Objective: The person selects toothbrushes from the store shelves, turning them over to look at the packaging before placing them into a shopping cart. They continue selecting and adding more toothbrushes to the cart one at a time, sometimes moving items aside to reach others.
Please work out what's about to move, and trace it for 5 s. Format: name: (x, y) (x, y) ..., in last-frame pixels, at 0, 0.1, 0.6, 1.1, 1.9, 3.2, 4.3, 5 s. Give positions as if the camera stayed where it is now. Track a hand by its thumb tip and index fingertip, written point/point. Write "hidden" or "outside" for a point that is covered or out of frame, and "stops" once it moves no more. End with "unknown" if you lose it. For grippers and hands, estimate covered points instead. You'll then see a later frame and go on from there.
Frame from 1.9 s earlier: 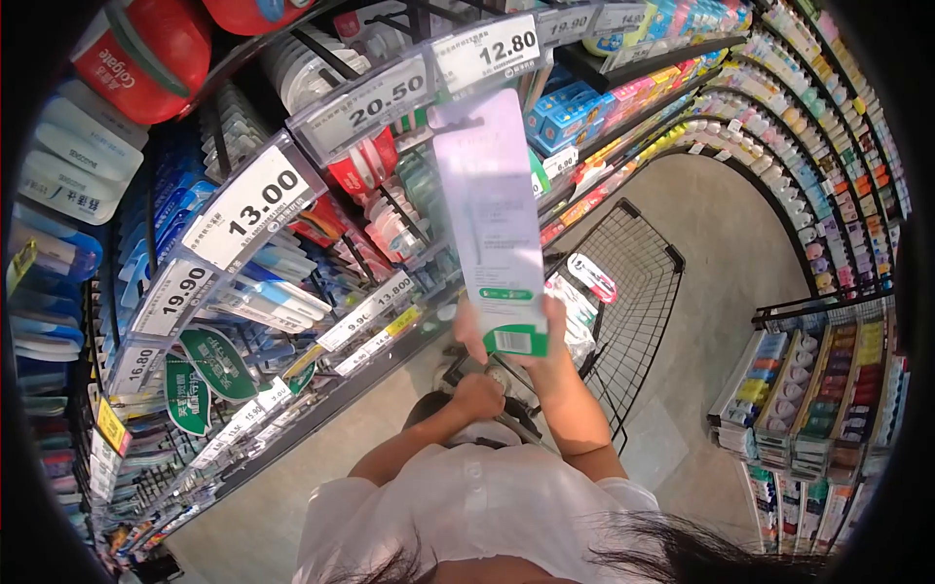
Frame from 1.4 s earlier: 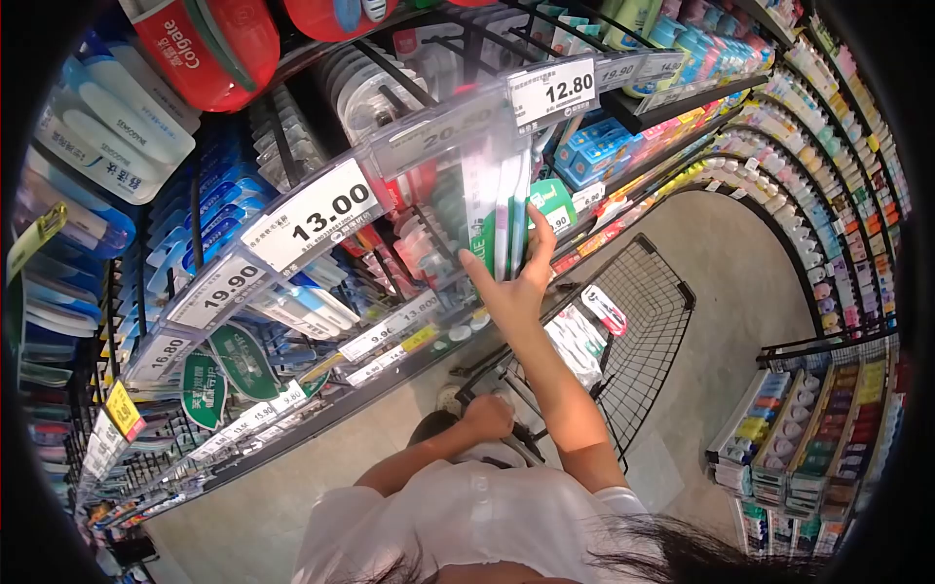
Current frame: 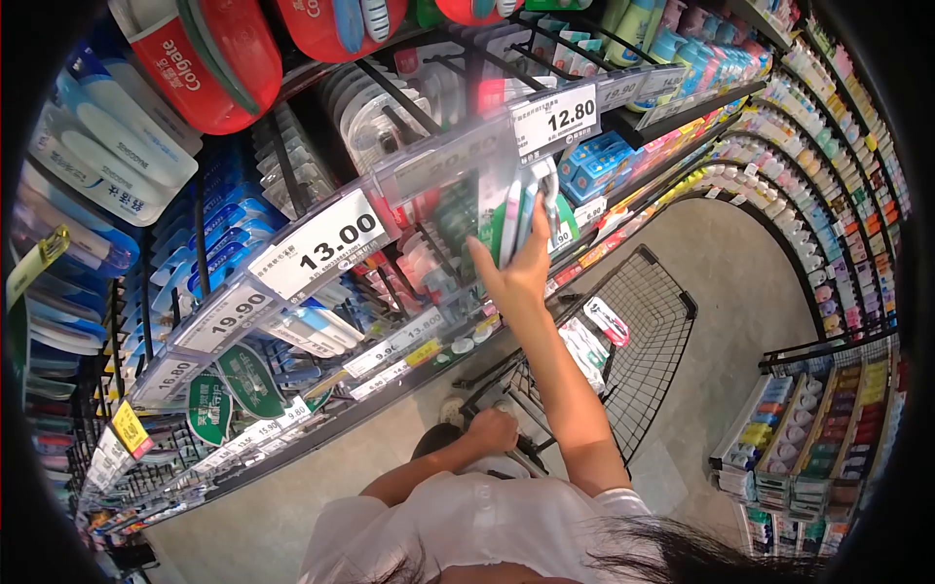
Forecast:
green and white Darlie toothbrush pack: (511, 197) (525, 204) (516, 212) (478, 172) hidden hidden hidden hidden
green and white Darlie toothbrush pack: (586, 347) (586, 347) (586, 347) (586, 347) (586, 347) (579, 353) (478, 243) (496, 203)
left hand: (515, 435)/(503, 433) (514, 435)/(502, 433) (514, 435)/(503, 433) (511, 436)/(501, 434) (506, 443)/(500, 442) (489, 455)/(486, 451) (527, 433)/(517, 432) (531, 429)/(521, 427)
right hand: (471, 243)/(540, 197) (479, 251)/(549, 203) (490, 261)/(553, 204) (447, 193)/(491, 160) (591, 389)/(599, 382) (583, 370)/(590, 367) (507, 273)/(512, 250) (518, 227)/(522, 207)

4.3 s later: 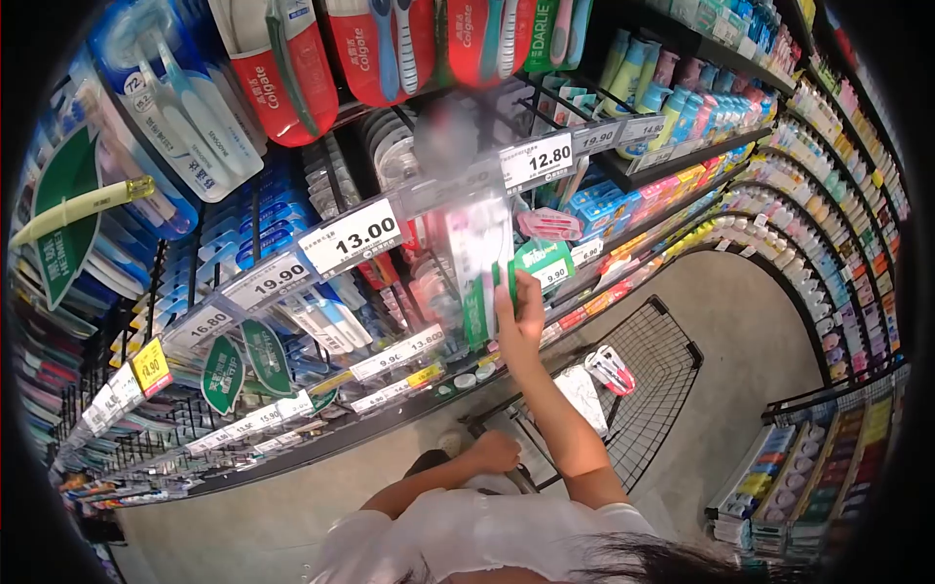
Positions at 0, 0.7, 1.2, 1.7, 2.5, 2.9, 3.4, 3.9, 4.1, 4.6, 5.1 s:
green and white Darlie toothbrush pack: (481, 270) (499, 237) (512, 314) (505, 303) (500, 295) (505, 250) (490, 232) hidden hidden hidden hidden
left hand: (514, 458)/(505, 456) (519, 454)/(510, 452) (521, 452)/(512, 452) (521, 451)/(512, 449) (533, 445)/(526, 446) (534, 445)/(524, 444) (534, 441)/(525, 441) (534, 443)/(526, 442) (535, 447)/(528, 445) (537, 454)/(530, 454) (531, 459)/(522, 458)
right hand: (499, 291)/(506, 273) (511, 253)/(517, 238) (546, 332)/(493, 332) (553, 311)/(479, 328) (534, 323)/(477, 317) (483, 279)/(525, 245) (481, 247)/(515, 217) (515, 342)/(529, 322) (532, 349)/(539, 345) (561, 441)/(567, 445) (552, 437)/(560, 445)

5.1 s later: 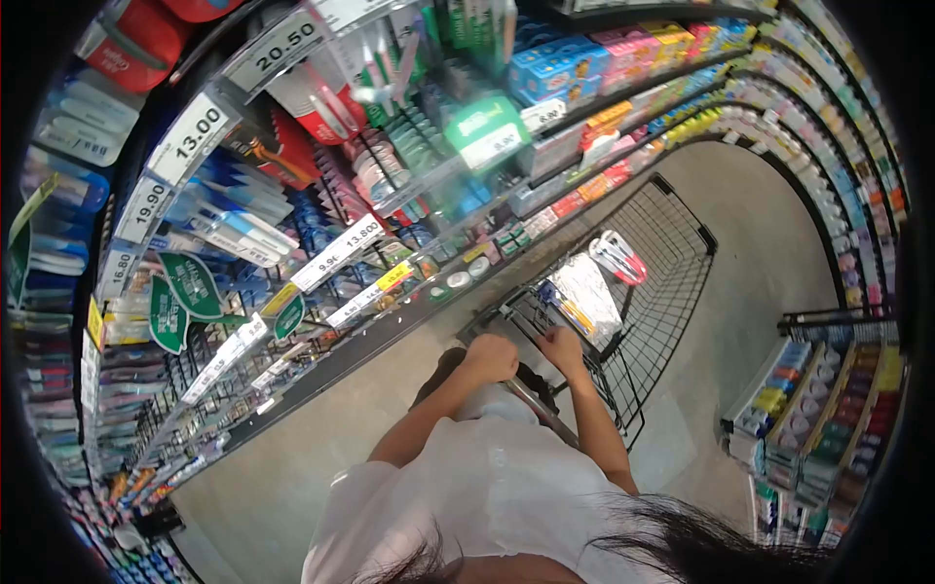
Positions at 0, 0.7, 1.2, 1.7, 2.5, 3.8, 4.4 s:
red and white Colgate toothbrush pack: (621, 255) (621, 255) (530, 286) (518, 288) (546, 273) (288, 326) (329, 250)
black wire shopping cart: (617, 296) (585, 310) (526, 336) (505, 329) (530, 320) (593, 339) (571, 294)
left hand: (512, 363)/(502, 361) (461, 422)/(453, 422) (381, 451)/(379, 446) (370, 442)/(365, 440) (388, 416)/(381, 414) (461, 378)/(455, 374) (463, 375)/(459, 374)
right hand: (537, 336)/(548, 345) (570, 323)/(578, 322) (553, 322)/(561, 309) (541, 321)/(546, 312) (568, 322)/(571, 322) (422, 260)/(352, 280) (422, 232)/(421, 237)

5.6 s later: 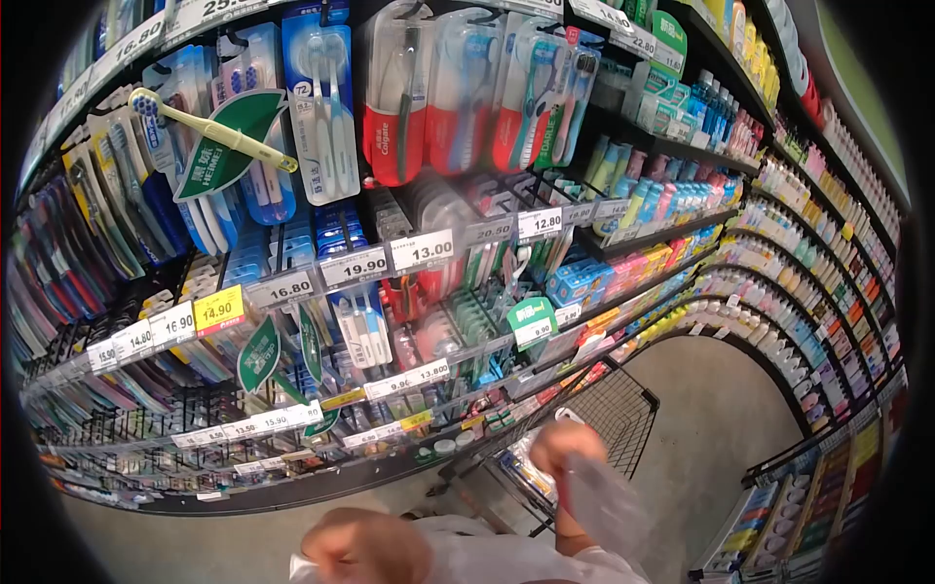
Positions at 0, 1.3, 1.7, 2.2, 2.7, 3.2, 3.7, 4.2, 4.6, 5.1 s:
red and white Colgate toothbrush pack: (599, 504) (461, 290) (447, 269) hidden hidden hidden hidden hidden hidden hidden
red and white Colgate toothbrush pack: (573, 412) (573, 412) (573, 412) (572, 429) (564, 429) (566, 434) (559, 382) (490, 291) stops
black wire shopping cart: (584, 435) (571, 434) (575, 432) (587, 407) (576, 399) (585, 402) (585, 422) (563, 440) (552, 446) (537, 455)
left hand: (358, 575)/(381, 580) (485, 496)/(475, 498) (483, 496)/(474, 499) (464, 507)/(454, 508) (463, 506)/(456, 508) (470, 497)/(460, 498) (477, 494)/(465, 497) (466, 504)/(458, 502) (456, 505)/(448, 503) (448, 520)/(443, 520)
right hand: (583, 474)/(560, 468) (469, 282)/(477, 289) (491, 375)/(493, 372) (574, 453)/(594, 438) (567, 441)/(581, 430) (557, 449)/(580, 443) (535, 402)/(576, 385) (457, 317)/(511, 292) (451, 306)/(505, 278) (450, 306)/(502, 277)

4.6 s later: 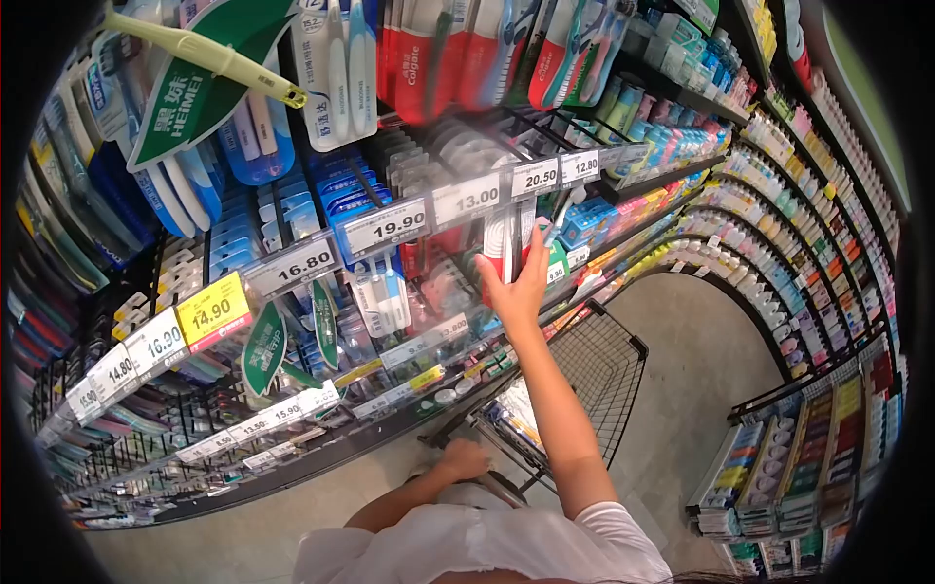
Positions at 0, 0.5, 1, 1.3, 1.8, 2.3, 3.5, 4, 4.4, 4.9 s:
red and white Colgate toothbrush pack: (507, 234) (510, 232) (501, 228) (490, 222) (476, 216) hidden hidden hidden hidden hidden
black wire shopping cart: (577, 394) (564, 404) (541, 420) (531, 426) (520, 450) (506, 503) outside outside outside outside
left hand: (484, 464)/(474, 463) (477, 481)/(471, 481) (462, 497)/(453, 493) (443, 504)/(438, 501) (441, 505)/(432, 501) (409, 532)/(406, 526) outside outside outside outside
right hand: (480, 259)/(538, 225) (480, 259)/(537, 225) (469, 259)/(523, 220) (455, 252)/(509, 219) (484, 484)/(497, 483) (452, 545)/(462, 544) outside outside outside outside

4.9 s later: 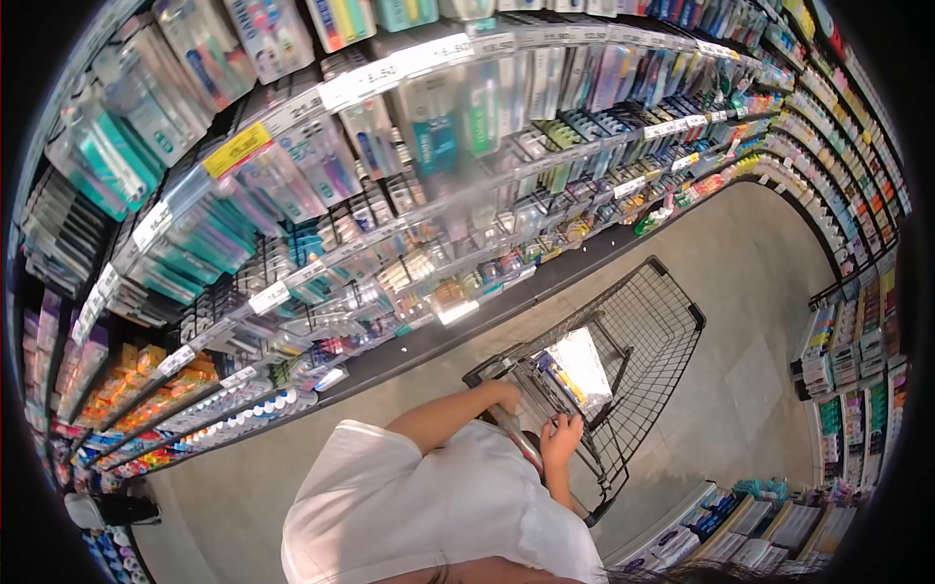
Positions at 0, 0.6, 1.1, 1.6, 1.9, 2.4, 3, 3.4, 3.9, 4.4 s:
yellow and blue toothbrush pack: (562, 380) (562, 380) (562, 380) (562, 380) (562, 380) (562, 380) (372, 446) (372, 445) (211, 415) (145, 327)
black wire shopping cart: (606, 374) (498, 406) (427, 434) (379, 467) (352, 475) (331, 466) (362, 451) (317, 447) (291, 466) (272, 468)
left hand: (508, 419)/(502, 412) (428, 441)/(428, 431) (354, 454)/(353, 446) (314, 480)/(315, 473) (290, 491)/(288, 485) (255, 485)/(249, 483) (244, 483)/(240, 480) (246, 479)/(240, 477) (262, 484)/(264, 478) (252, 487)/(255, 480)
right hand: (550, 424)/(556, 420) (457, 450)/(463, 448) (382, 468)/(386, 469) (341, 495)/(345, 496) (319, 504)/(322, 504) (342, 485)/(348, 489) (362, 466)/(378, 458) (376, 461)/(384, 462) (203, 438)/(207, 426) (119, 354)/(119, 341)

